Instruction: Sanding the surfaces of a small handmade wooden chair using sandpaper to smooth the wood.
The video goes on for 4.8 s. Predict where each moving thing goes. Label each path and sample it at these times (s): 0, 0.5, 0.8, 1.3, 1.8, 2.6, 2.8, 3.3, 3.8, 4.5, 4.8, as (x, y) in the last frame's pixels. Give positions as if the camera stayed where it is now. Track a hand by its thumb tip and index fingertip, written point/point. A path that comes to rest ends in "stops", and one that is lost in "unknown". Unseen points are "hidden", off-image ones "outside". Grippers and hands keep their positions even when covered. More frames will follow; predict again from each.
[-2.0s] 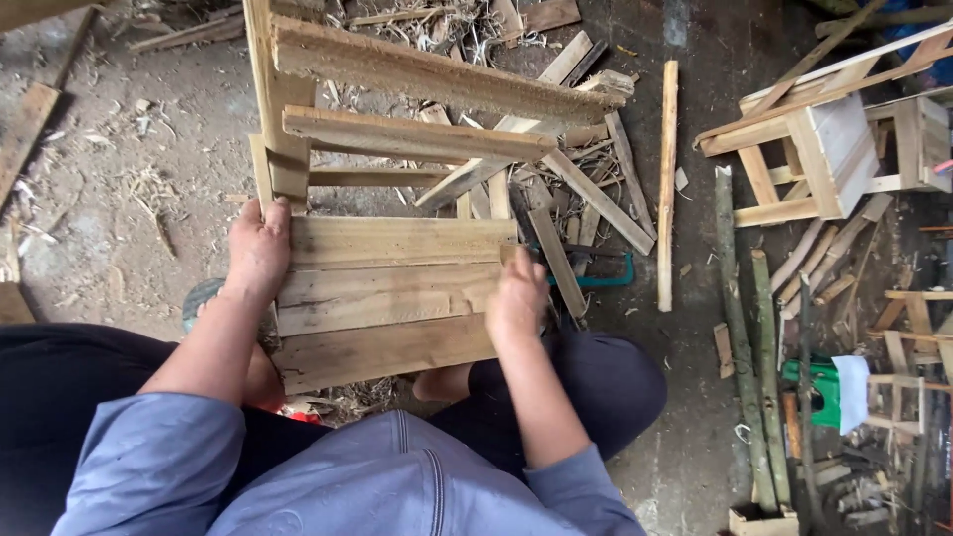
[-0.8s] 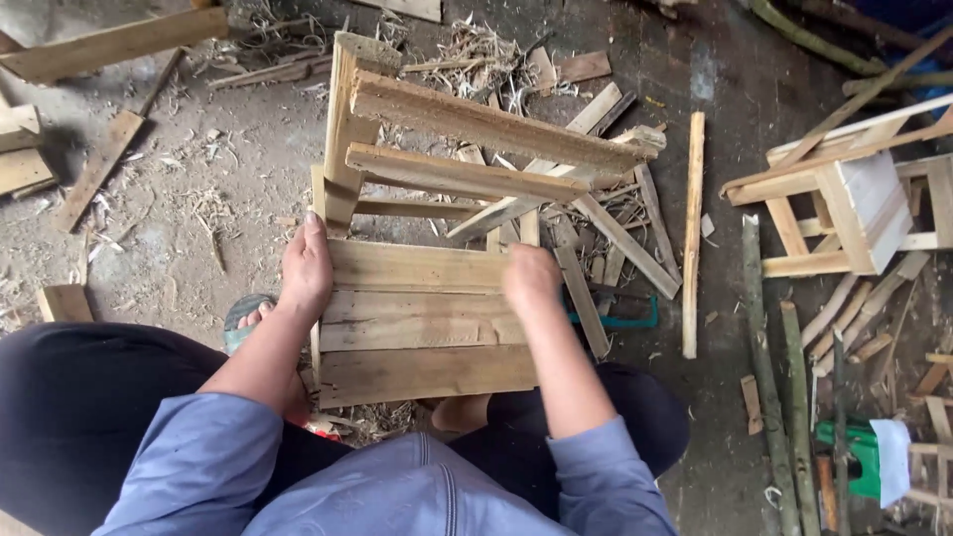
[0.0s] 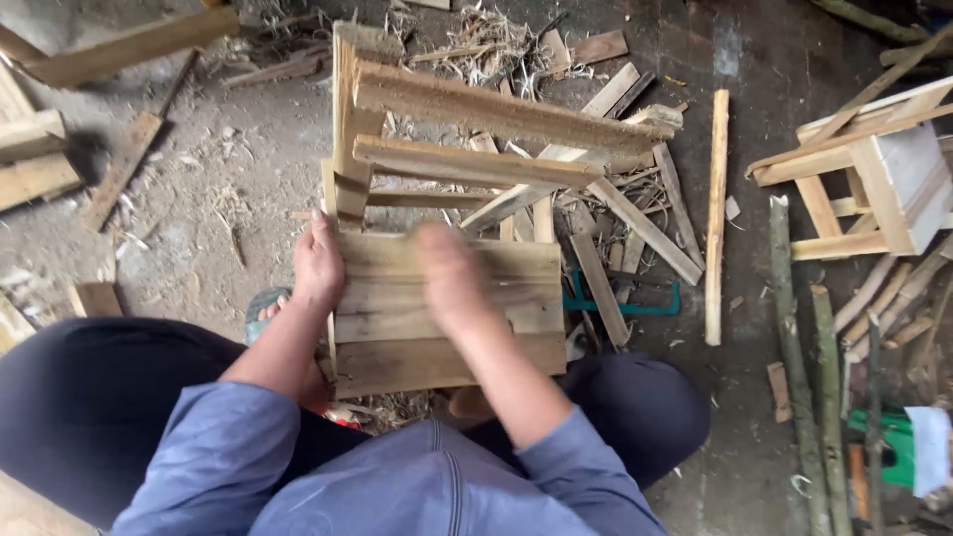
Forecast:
sandpaper piece, red with tan backing: (427, 238) (565, 265) (500, 286) (568, 283) (400, 352) (572, 267) (573, 269) (562, 259) (561, 249) (544, 249) (440, 206)
left hand: (316, 212)/(339, 221) (336, 210)/(344, 220) (340, 216)/(347, 223) (350, 227)/(351, 237) (351, 238)/(350, 246) (338, 234)/(328, 241) (346, 233)/(333, 243) (342, 226)/(350, 231) (343, 231)/(350, 237) stops
right hand: (441, 246)/(421, 240) (577, 294)/(569, 258) (499, 322)/(491, 286) (561, 316)/(562, 285) (422, 367)/(406, 361) (567, 277)/(578, 266) (571, 279)/(582, 266) (562, 285)/(563, 273) (557, 278)/(558, 247) (536, 279)/(539, 250) (448, 237)/(423, 212)

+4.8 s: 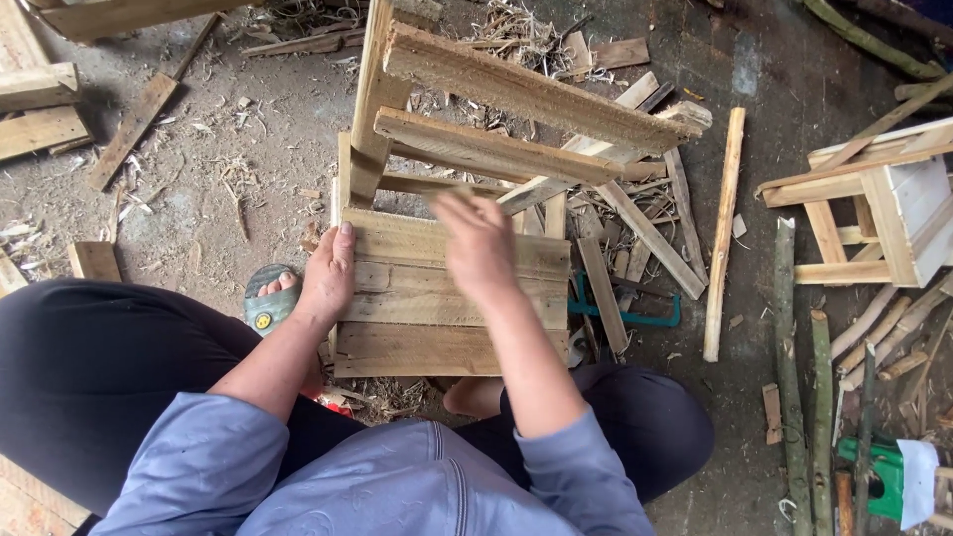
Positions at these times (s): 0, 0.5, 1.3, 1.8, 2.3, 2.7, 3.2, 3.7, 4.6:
sandpaper piece, red with tan backing: (451, 201) (372, 214) (531, 222) (577, 258) (591, 261) (589, 264) (592, 266) (594, 273) (608, 279)
left hand: (347, 226)/(350, 230) (345, 222)/(347, 230) (343, 223)/(335, 223) (429, 226)/(423, 229) (423, 204)/(419, 203) (441, 219)/(441, 213) (425, 203)/(416, 203) (482, 230)/(481, 225) (483, 227)/(482, 225)
right hand: (458, 232)/(434, 206) (410, 238)/(385, 216) (551, 260)/(535, 233) (572, 286)/(574, 254) (588, 287)/(590, 256) (585, 288)/(587, 257) (589, 290)/(589, 259) (595, 295)/(593, 264) (610, 300)/(608, 269)

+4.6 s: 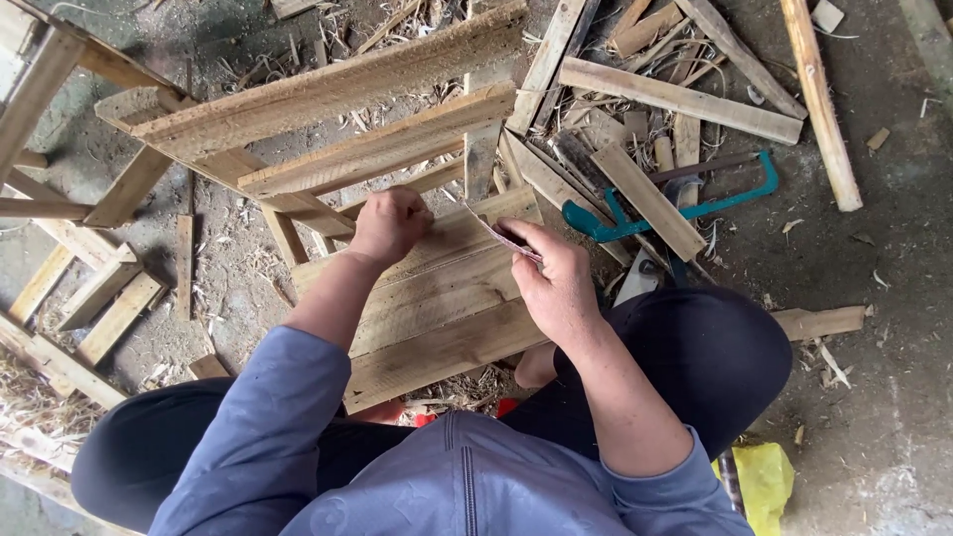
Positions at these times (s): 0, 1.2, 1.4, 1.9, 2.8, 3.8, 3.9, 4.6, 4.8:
sandpaper piece, red with tan backing: (502, 237) (606, 172) (597, 161) (552, 170) (456, 218) (480, 205) (473, 204) (304, 268) (484, 209)
left hand: (426, 218)/(426, 217) (237, 252)/(248, 249) (241, 268)/(265, 257) (280, 263)/(296, 257) (328, 281)/(310, 262) (312, 286)/(281, 261) (311, 286)/(281, 261) (317, 284)/(286, 264) (316, 289)/(278, 263)
right hand: (518, 259)/(495, 227) (590, 204)/(583, 165) (595, 177)/(580, 159) (553, 192)/(553, 184) (455, 249)/(448, 217) (457, 231)/(470, 223) (440, 221)/(456, 219) (322, 283)/(306, 272) (482, 225)/(485, 214)

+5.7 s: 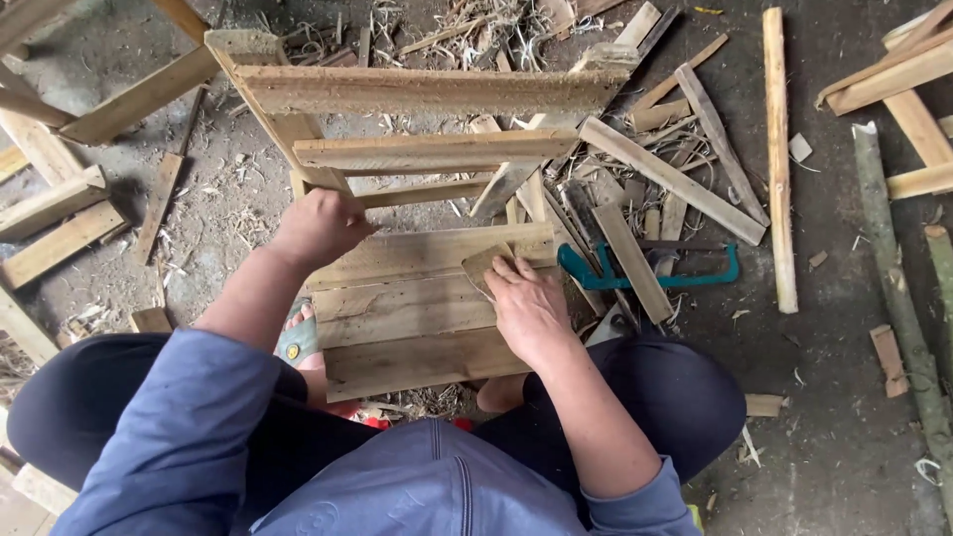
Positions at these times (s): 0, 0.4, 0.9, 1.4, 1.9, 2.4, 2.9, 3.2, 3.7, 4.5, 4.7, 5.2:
sandpaper piece, red with tan backing: (491, 270) (496, 273) (492, 273) (493, 273) (495, 276) (498, 278) (501, 275) (503, 275) (504, 277) (502, 278) (503, 277) (441, 229)
left hand: (371, 231)/(370, 229) (458, 237)/(458, 230) (424, 240)/(423, 235) (423, 246)/(423, 239) (428, 238)/(422, 239) (437, 233)/(423, 235) (426, 227)/(426, 220) (391, 258)/(390, 233) (401, 232)/(393, 236) (394, 240)/(392, 237) (396, 229)/(390, 235) (371, 269)/(347, 266)
right hand: (496, 301)/(488, 280) (500, 301)/(490, 279) (505, 302)/(488, 279) (507, 304)/(490, 280) (505, 305)/(491, 281) (506, 306)/(493, 284) (512, 305)/(498, 284) (512, 304)/(499, 282) (513, 307)/(499, 285) (511, 308)/(500, 287) (511, 307)/(501, 287) (455, 258)/(432, 237)

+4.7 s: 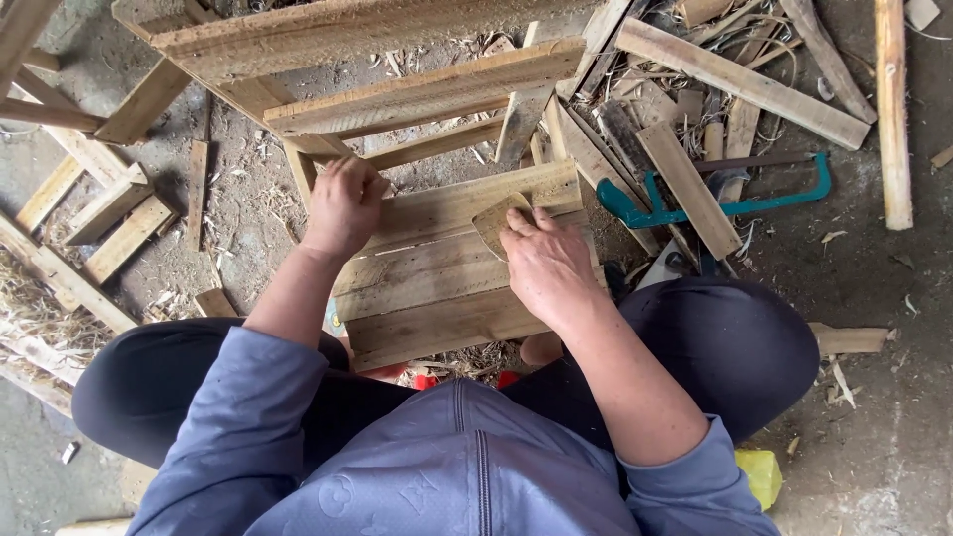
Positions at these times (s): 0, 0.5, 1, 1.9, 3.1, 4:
sandpaper piece, red with tan backing: (503, 223) (415, 176) (320, 219) (402, 194) (317, 212) (460, 239)
left hand: (379, 183)/(373, 190) (350, 233)/(331, 231) (351, 239)/(333, 228) (340, 237)/(322, 227) (340, 239)/(301, 221) (377, 194)/(371, 198)
right hand: (515, 256)/(504, 235) (437, 209)/(407, 187) (351, 229)/(312, 213) (419, 230)/(400, 205) (355, 239)/(305, 205) (475, 269)/(455, 241)

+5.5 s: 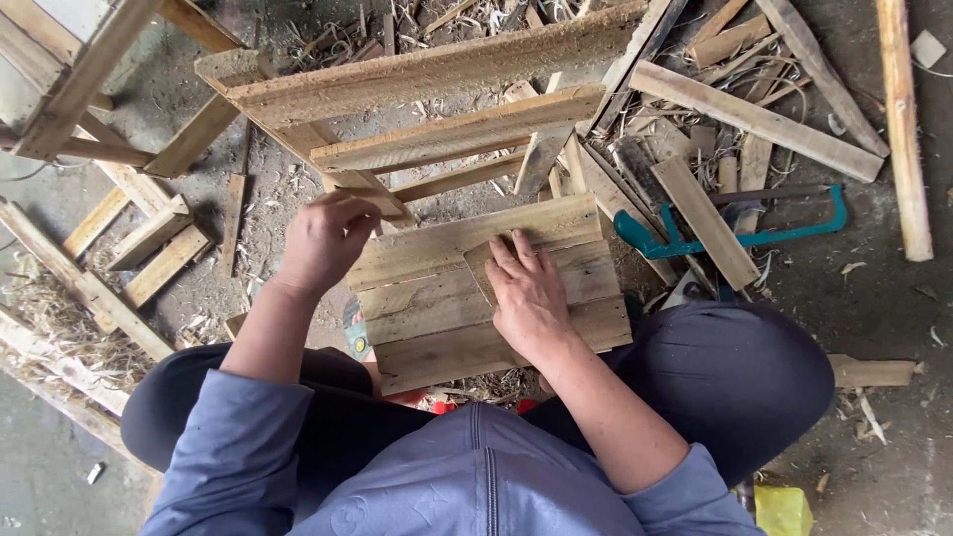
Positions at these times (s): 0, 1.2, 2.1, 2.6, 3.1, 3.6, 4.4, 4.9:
sandpaper piece, red with tan backing: (494, 265) (488, 259) (425, 220) (465, 259) (466, 287) stops
left hand: (380, 219)/(380, 215) (345, 218)/(352, 224) (373, 253)/(349, 240) (354, 254)/(310, 232) (359, 256)/(345, 252) stops
right hand: (506, 300)/(490, 263) (501, 297)/(476, 251) (413, 238)/(400, 214) (481, 296)/(446, 256) (402, 215)/(400, 226) (437, 203)/(437, 205) (426, 210)/(425, 211) (404, 226)/(397, 223)

